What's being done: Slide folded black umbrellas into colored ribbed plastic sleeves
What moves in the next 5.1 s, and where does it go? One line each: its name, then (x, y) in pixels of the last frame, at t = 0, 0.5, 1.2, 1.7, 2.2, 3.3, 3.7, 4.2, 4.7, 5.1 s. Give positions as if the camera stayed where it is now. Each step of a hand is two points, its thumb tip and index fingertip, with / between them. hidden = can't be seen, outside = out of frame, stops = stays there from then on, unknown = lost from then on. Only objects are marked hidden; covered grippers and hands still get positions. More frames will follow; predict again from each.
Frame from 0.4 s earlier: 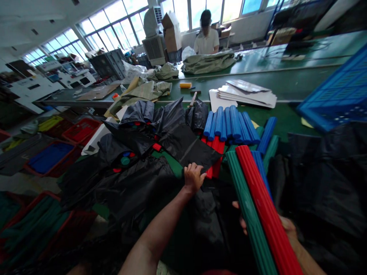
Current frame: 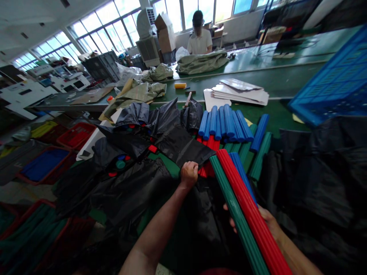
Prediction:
green ribbed plastic tube: (237, 215) (224, 221) (222, 221) (221, 223) (222, 227) (230, 235) (236, 237) (235, 241) (234, 231) (239, 231)
red ribbed plastic tube: (252, 212) (236, 216) (233, 216) (232, 219) (234, 222) (238, 225) (241, 223) (242, 229) (244, 228) (251, 227)
blue ribbed plastic tube: (244, 180) (230, 192) (229, 191) (229, 201) (230, 202) (239, 212) (235, 199) (234, 202) (227, 189) (234, 187)
black fabric bag: (185, 149) (180, 149) (179, 151) (179, 150) (182, 153) (188, 154) (187, 150) (187, 152) (197, 149) (206, 146)
left hand: (196, 167)/(198, 167) (189, 160)/(191, 161) (191, 165)/(192, 164) (195, 160)/(196, 161) (198, 165)/(197, 168) (200, 171)/(204, 164) (212, 171)/(204, 158) (210, 162)/(209, 164) (210, 168)/(209, 170) (208, 173)/(208, 169)
right hand: (256, 208)/(233, 202) (238, 211)/(221, 204) (237, 213)/(219, 203) (231, 212)/(215, 201) (233, 212)/(216, 203) (232, 209)/(217, 193) (234, 207)/(218, 192) (235, 212)/(220, 199) (236, 211)/(220, 200) (238, 204)/(225, 196)

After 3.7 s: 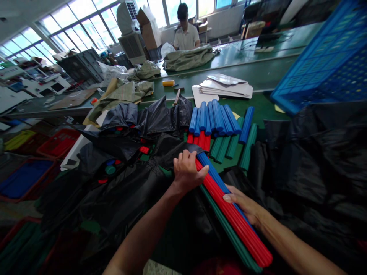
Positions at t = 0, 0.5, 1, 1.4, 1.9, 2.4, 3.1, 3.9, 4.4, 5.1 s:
green ribbed plastic tube: (228, 228) (227, 231) (227, 222) (232, 221) (229, 223) (233, 219) (227, 230) (232, 246) (184, 194) (179, 179)
red ribbed plastic tube: (232, 213) (234, 219) (236, 217) (242, 216) (239, 218) (245, 209) (239, 223) (236, 225) (180, 167) (168, 150)
blue ribbed plastic tube: (226, 191) (225, 194) (218, 182) (225, 180) hidden hidden (219, 187) (235, 207) (203, 176) (183, 146)
black fabric bag: (177, 148) (177, 150) (187, 147) (196, 142) (188, 146) (191, 153) (189, 149) (192, 167) (184, 169) (176, 165)
left hand: (203, 166)/(195, 154) (201, 158)/(200, 160) (201, 163)/(200, 165) (199, 169)/(199, 165) (192, 177)/(195, 176) (204, 189)/(202, 194) (211, 177)/(212, 176) (204, 184)/(208, 181) (174, 165)/(174, 163) (161, 149)/(159, 151)
right hand: (225, 199)/(210, 187) (227, 203)/(212, 192) (227, 202)/(212, 194) (229, 195)/(217, 189) (225, 191)/(215, 201) (231, 185)/(216, 199) (222, 196)/(216, 192) (212, 186)/(208, 187) (202, 161)/(196, 170) (188, 161)/(192, 165)

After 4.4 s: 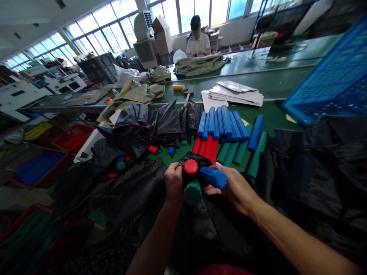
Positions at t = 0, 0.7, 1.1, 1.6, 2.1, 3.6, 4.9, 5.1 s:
green ribbed plastic tube: (193, 193) (189, 178) (174, 154) (199, 127) (160, 57) (154, 141) stops
red ribbed plastic tube: (191, 167) (180, 151) (160, 145) (170, 132) (145, 63) hidden hidden hidden
blue ribbed plastic tube: (213, 177) (195, 148) (189, 145) (180, 126) (151, 57) hidden hidden hidden
black fabric bag: (194, 170) (186, 165) (179, 159) (184, 145) (159, 85) (167, 121) stops
green ribbed plastic tube: (257, 154) (257, 154) (257, 154) (257, 154) (257, 154) (262, 139) (295, 153) (291, 149)
blue ribbed plastic tube: (256, 132) (256, 132) (256, 132) (256, 132) (256, 132) (256, 132) (271, 125) (272, 126)
left hand: (184, 165)/(184, 163) (173, 148)/(171, 150) (159, 140)/(157, 139) (158, 121)/(155, 123) (126, 47)/(128, 57) (229, 153)/(231, 150) (274, 146)/(265, 142) (272, 140)/(265, 140)
right hand: (214, 163)/(206, 171) (198, 162)/(202, 166) (198, 146)/(208, 147) (196, 123)/(207, 122) (172, 65)/(173, 64) (256, 149)/(267, 146) (298, 142)/(289, 144) (293, 143)/(287, 145)

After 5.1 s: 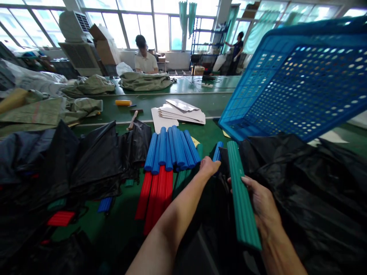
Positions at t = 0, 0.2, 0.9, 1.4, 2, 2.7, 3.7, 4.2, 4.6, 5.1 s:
green ribbed plastic tube: (243, 195) (233, 197) (204, 161) (196, 223) (193, 223) (181, 234) (204, 246) (201, 246) (197, 248) outside
blue ribbed plastic tube: (217, 152) (209, 177) (206, 236) (214, 251) (215, 257) outside hidden hidden hidden outside
red ribbed plastic tube: (143, 196) (143, 196) (143, 196) (144, 191) (115, 243) (189, 222) (228, 253) (223, 242) (218, 246) (207, 272)
black fabric bag: hidden hidden hidden hidden outside outside outside (123, 183) (114, 180) (119, 182)
left hand: (220, 164)/(214, 164) (206, 176)/(206, 181) (208, 270)/(202, 235) (147, 203)/(144, 202) (103, 274)/outside outside/(180, 267) (109, 261)/(110, 272) (90, 135)/(91, 129) (160, 198)/(153, 195) (151, 202)/(154, 202)
right hand: (240, 178)/(234, 176) (232, 182)/(229, 178) (201, 205)/(196, 205) (211, 205)/(192, 199) (204, 210)/(186, 205) (200, 216)/(180, 215) (232, 233)/(197, 204) (228, 235)/(196, 204) (219, 233)/(192, 208) (206, 261)/(177, 255)

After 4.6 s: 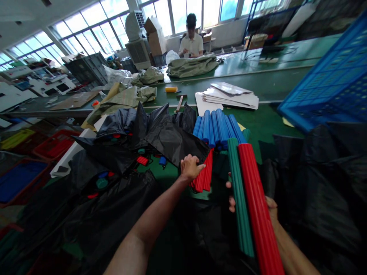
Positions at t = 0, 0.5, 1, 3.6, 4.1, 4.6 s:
green ribbed plastic tube: (240, 196) (228, 213) (216, 227) hidden (169, 172) (155, 145)
blue ribbed plastic tube: hidden (243, 194) (238, 224) hidden (179, 160) (172, 139)
red ribbed plastic tube: (259, 208) (247, 219) (231, 232) hidden (165, 155) (151, 127)
black fabric bag: (175, 142) (176, 145) (171, 144) hidden (173, 178) (164, 176)
left hand: (204, 164)/(198, 162) (196, 166)/(198, 168) (187, 161)/(188, 164) unknown
right hand: (263, 196)/(235, 176) (247, 207)/(219, 199) (230, 218)/(212, 205) (188, 170)/(197, 167) (182, 164)/(185, 166) (181, 155)/(188, 159)

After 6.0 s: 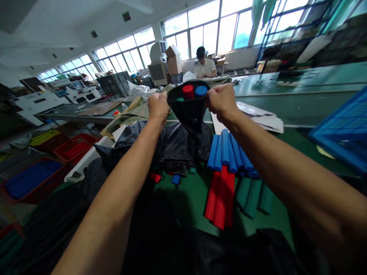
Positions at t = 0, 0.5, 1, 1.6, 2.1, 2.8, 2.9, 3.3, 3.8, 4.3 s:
green ribbed plastic tube: (180, 100) (188, 140) (195, 170) hidden hidden hidden hidden hidden hidden hidden
blue ribbed plastic tube: (201, 91) (198, 154) stops
red ribbed plastic tube: (188, 92) (189, 153) stops
black fabric bag: (190, 113) (196, 140) stops
blue ribbed plastic tube: (266, 158) (266, 158) (266, 158) (295, 168) (298, 208) (285, 212) (282, 219) (290, 206) (268, 191) (261, 209)
green ribbed plastic tube: (265, 197) (265, 197) (265, 197) (283, 183) (290, 197) (302, 221) (310, 222) (327, 225) (312, 260) hidden
red ribbed plastic tube: (212, 196) (212, 196) (212, 196) (212, 196) (212, 196) (214, 191) (215, 190) (222, 209) (257, 212) (279, 213)
right hand: (211, 94)/(206, 104) (206, 157)/(204, 158) (289, 185)/(294, 183) (295, 184)/(295, 192) (294, 227)/(288, 226) (293, 225)/(277, 217) (300, 226)/(280, 214) (310, 215)/(289, 208) (281, 235)/(255, 220) (290, 235)/(254, 220)

